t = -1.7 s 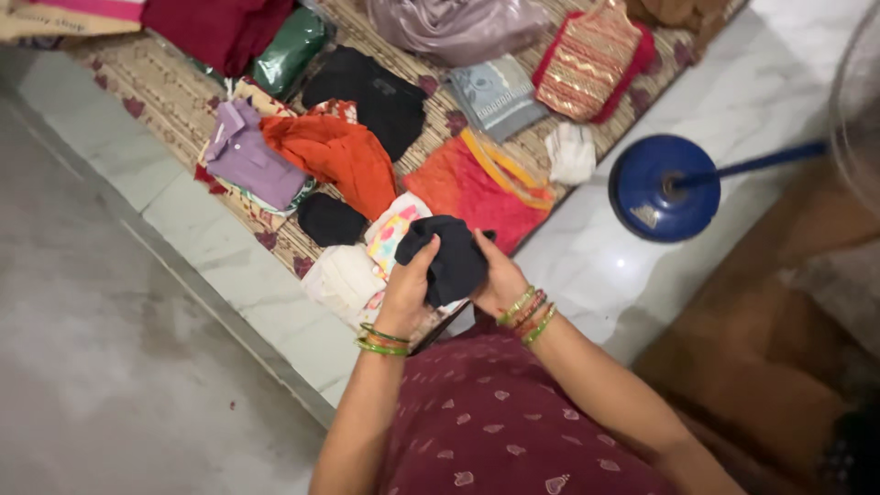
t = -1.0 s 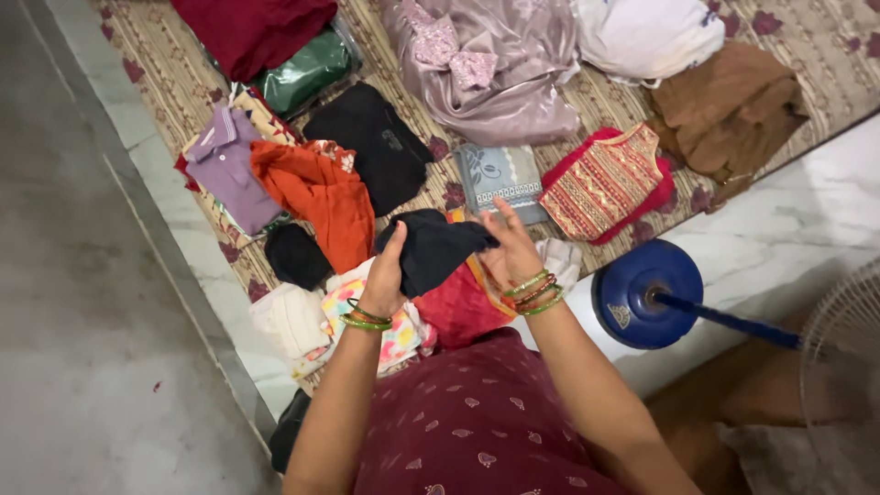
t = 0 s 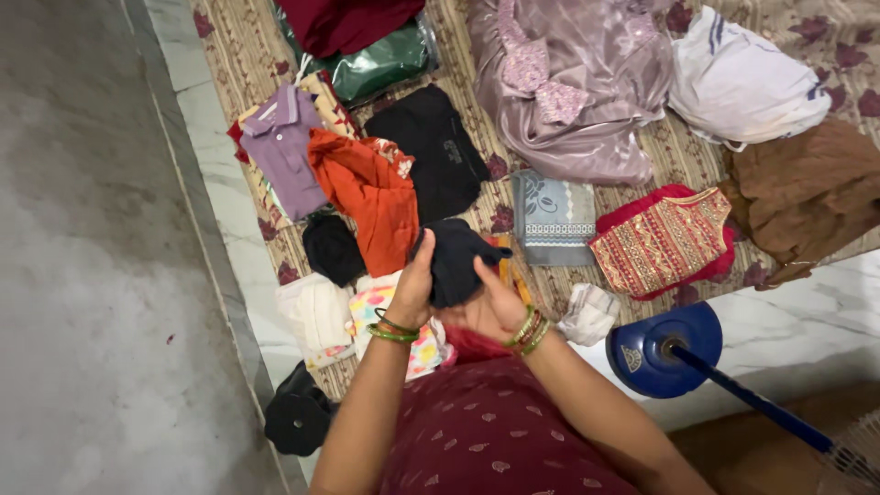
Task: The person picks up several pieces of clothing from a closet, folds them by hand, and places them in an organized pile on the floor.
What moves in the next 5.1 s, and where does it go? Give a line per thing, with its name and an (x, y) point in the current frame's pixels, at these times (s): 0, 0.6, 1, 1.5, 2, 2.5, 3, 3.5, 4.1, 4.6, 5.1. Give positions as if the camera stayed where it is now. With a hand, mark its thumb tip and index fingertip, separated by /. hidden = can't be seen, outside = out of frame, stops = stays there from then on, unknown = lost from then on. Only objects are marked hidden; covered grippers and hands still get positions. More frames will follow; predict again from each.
small dark navy garment: (454, 261) (430, 247) (459, 202) (476, 201) (473, 194) (473, 194) hidden hidden hidden hidden hidden
left hand: (425, 231)/(457, 234) (407, 236)/(430, 223) (446, 237)/(450, 225) (448, 256)/(438, 223) (436, 295)/(423, 267) (462, 492)/(424, 484) outside outside outside outside outside
right hand: (477, 261)/(440, 275) (443, 285)/(447, 233) (470, 216)/(468, 213) (475, 210)/(462, 226) (457, 272)/(464, 245) (505, 493)/(471, 458) outside outside outside outside outside

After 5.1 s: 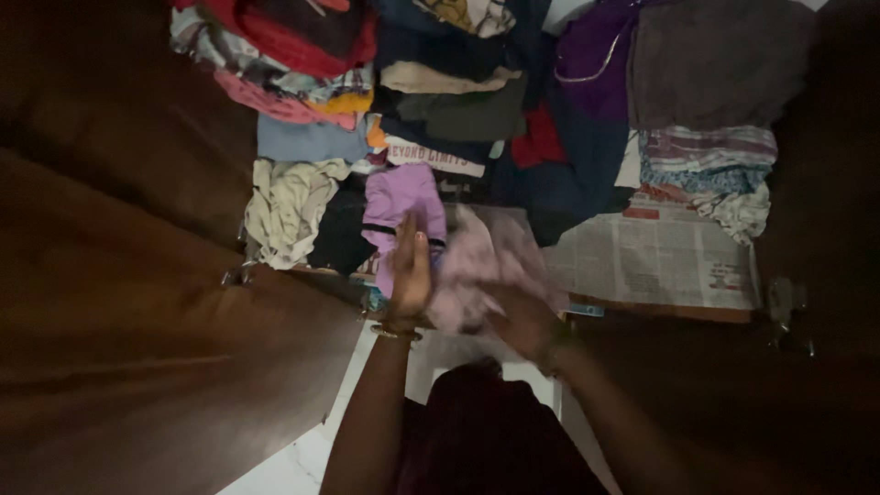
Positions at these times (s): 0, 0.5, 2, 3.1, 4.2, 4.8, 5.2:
pink floral ruffled garment: (492, 268) (456, 436) outside outside outside outside outside
left hand: (421, 239)/(414, 215) (425, 414)/(440, 377) outside outside outside outside outside
right hand: (484, 313)/(473, 278) (480, 395)/(471, 372) outside outside outside outside outside

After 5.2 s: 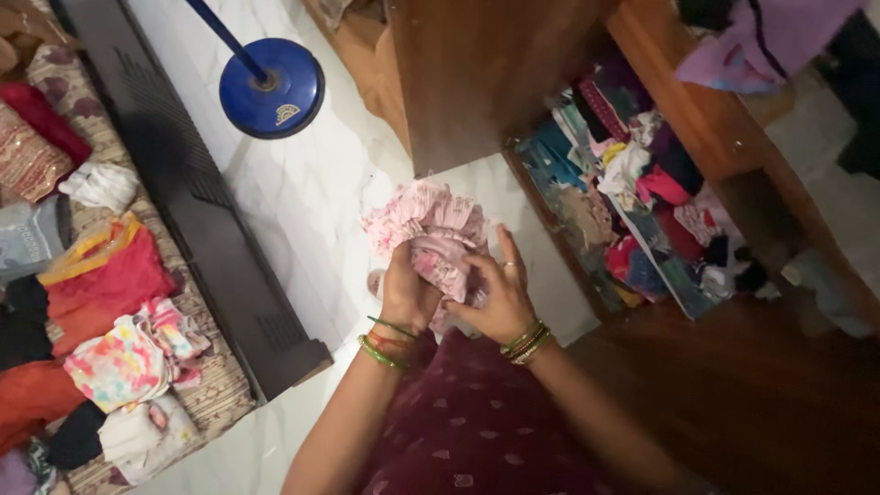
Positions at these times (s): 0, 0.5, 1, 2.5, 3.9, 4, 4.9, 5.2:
pink floral ruffled garment: (432, 247) (361, 228) (194, 196) (82, 196) outside outside outside outside
left hand: (407, 235)/(440, 228) (339, 236)/(304, 211) (283, 245)/(278, 215) (198, 242)/(138, 216) (82, 252)/(67, 267) (68, 237)/(55, 251) (33, 202)/outside (51, 202)/(8, 199)
right hand: (450, 307)/(469, 257) (428, 251)/(448, 234) (305, 188)/(305, 165) (236, 210)/(177, 210) (28, 232)/(41, 230) (16, 209)/(26, 211) (19, 180)/outside (25, 187)/outside

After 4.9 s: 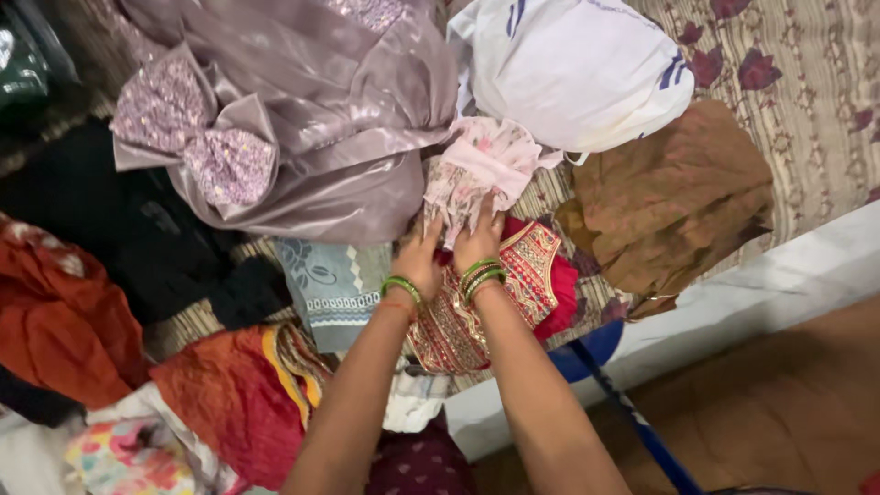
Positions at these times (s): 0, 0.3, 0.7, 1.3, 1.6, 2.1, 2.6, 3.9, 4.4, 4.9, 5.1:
pink floral ruffled garment: (481, 172) (485, 225) stops
left hand: (435, 265)/(440, 214) (431, 346)/(435, 293) (401, 473)/(393, 425) outside outside outside outside outside outside outside outside
right hand: (467, 229)/(495, 194) (454, 295)/(490, 257) (413, 460)/(398, 410) outside outside outside outside outside outside outside outside

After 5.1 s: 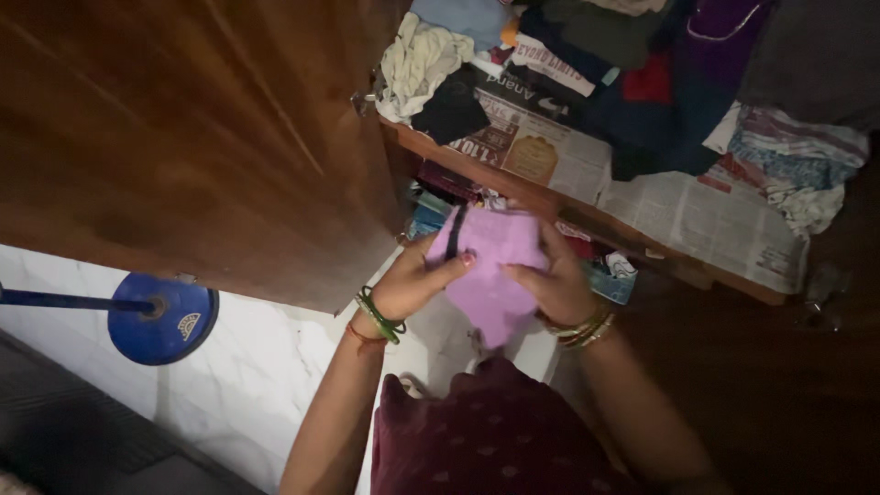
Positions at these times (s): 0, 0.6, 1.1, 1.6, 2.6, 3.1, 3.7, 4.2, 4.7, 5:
lilac shorts with black stripe: (490, 271) (506, 251) (493, 288) (508, 269) (396, 407) outside outside outside outside outside
left hand: (470, 262)/(470, 245) (450, 241)/(474, 222) (464, 277)/(464, 272) (449, 245)/(444, 217) (361, 352)/(368, 334) outside/(280, 452) outside outside outside outside
right hand: (505, 272)/(509, 213) (547, 240)/(510, 229) (532, 278)/(539, 235) (521, 277)/(533, 219) (443, 268)/(417, 271) (361, 390)/(341, 394) outside outside outside outside

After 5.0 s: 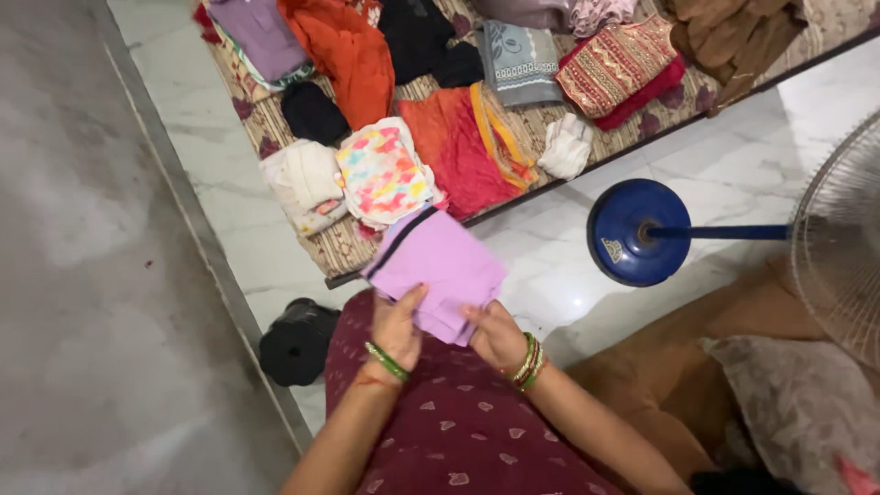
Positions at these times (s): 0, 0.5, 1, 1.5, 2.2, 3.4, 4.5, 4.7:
lilac shorts with black stripe: (437, 272) (418, 263) (398, 185) (398, 185) (386, 166) hidden hidden hidden
left hand: (423, 290)/(410, 265) (398, 273)/(372, 248) (382, 238)/(367, 191) (389, 249)/(380, 212) (432, 267)/(445, 216) outside outside outside
right hand: (467, 300)/(452, 278) (459, 271)/(459, 263) (439, 220)/(442, 190) (423, 247)/(413, 215) (425, 286)/(466, 261) outside outside outside

